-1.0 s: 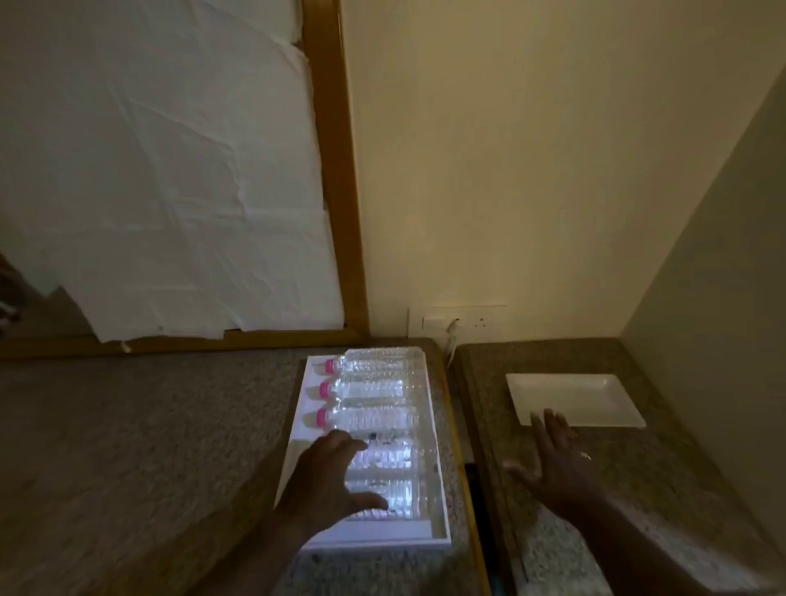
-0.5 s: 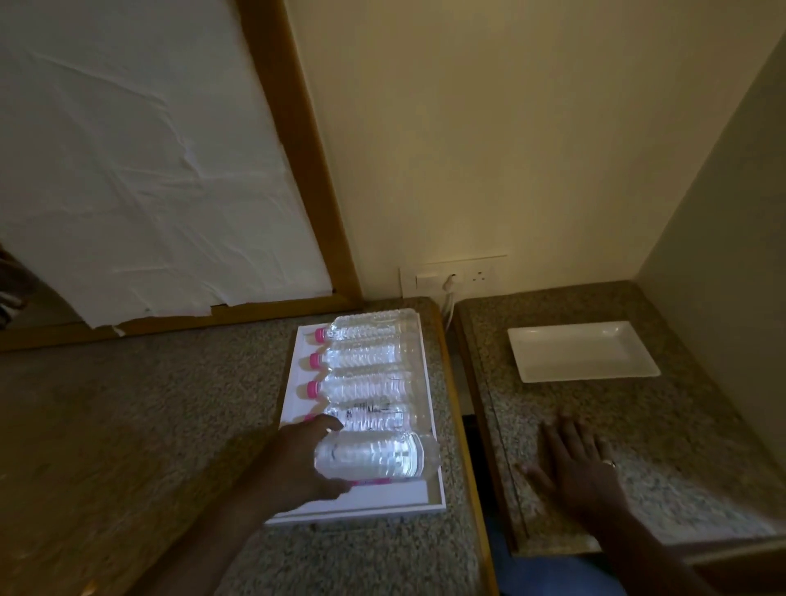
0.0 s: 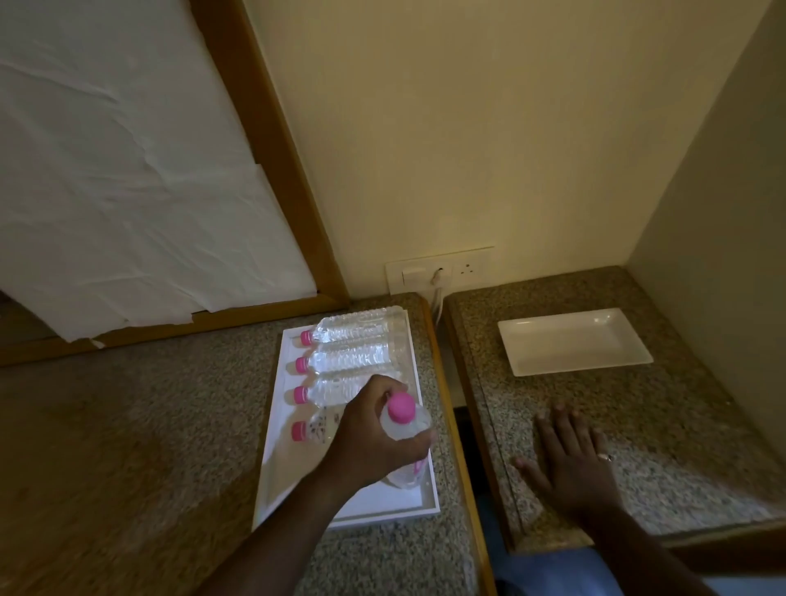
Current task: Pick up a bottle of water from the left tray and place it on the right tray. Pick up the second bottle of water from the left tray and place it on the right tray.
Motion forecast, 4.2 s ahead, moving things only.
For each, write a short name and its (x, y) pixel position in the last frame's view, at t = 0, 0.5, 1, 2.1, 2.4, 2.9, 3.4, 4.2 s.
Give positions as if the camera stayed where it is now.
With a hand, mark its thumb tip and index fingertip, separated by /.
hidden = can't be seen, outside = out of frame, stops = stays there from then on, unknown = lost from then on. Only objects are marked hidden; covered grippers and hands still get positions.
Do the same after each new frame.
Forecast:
clear water bottle with pink cap: (404, 441) (404, 432) (517, 319) (630, 306) stops
clear water bottle with pink cap: (336, 426) (336, 426) (336, 426) (336, 426) (336, 426) (336, 426) (353, 445) (388, 392)
left hand: (436, 435)/(406, 399) (434, 459)/(410, 387) (561, 336)/(516, 286) (663, 332)/(612, 276) (567, 360)/(524, 296) (385, 446)/(357, 405) (347, 489)/(339, 423) (426, 385)/(395, 349)
right hand: (520, 457)/(543, 416) (521, 457)/(543, 414) (599, 426)/(626, 395) (615, 415)/(645, 381) (606, 417)/(633, 383) (511, 430)/(535, 406) (503, 432)/(533, 413) (508, 432)/(531, 407)

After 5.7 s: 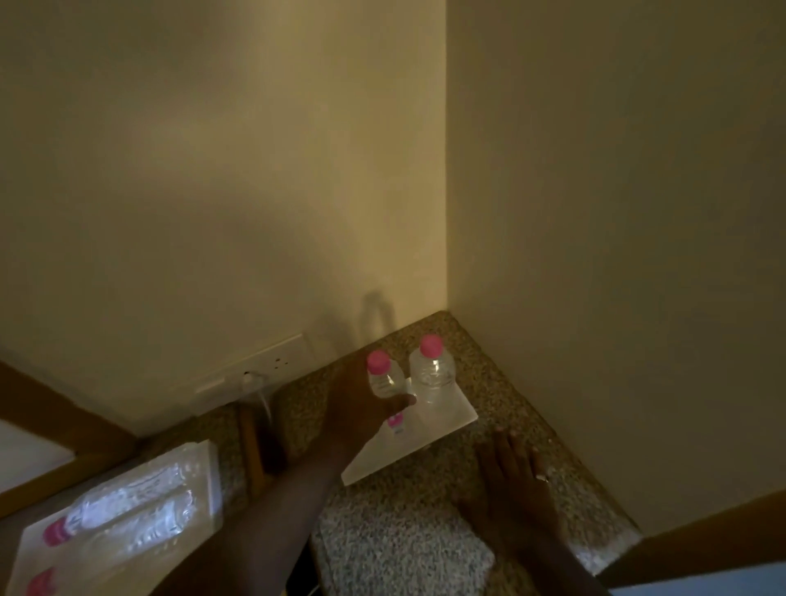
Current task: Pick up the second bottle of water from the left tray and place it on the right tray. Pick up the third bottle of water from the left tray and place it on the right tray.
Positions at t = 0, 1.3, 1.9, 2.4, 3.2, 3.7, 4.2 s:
clear water bottle with pink cap: outside outside outside outside (114, 560) (336, 420) (348, 418)
left hand: (416, 401)/(389, 365) outside/(115, 565) outside outside (178, 545)/(134, 490) (366, 426)/(343, 388) (372, 429)/(346, 392)
right hand: (456, 494)/(481, 438) (334, 567)/(370, 536) (322, 578)/(362, 523) (333, 570)/(365, 523) (374, 551)/(407, 492) (433, 507)/(459, 449) (434, 506)/(462, 449)

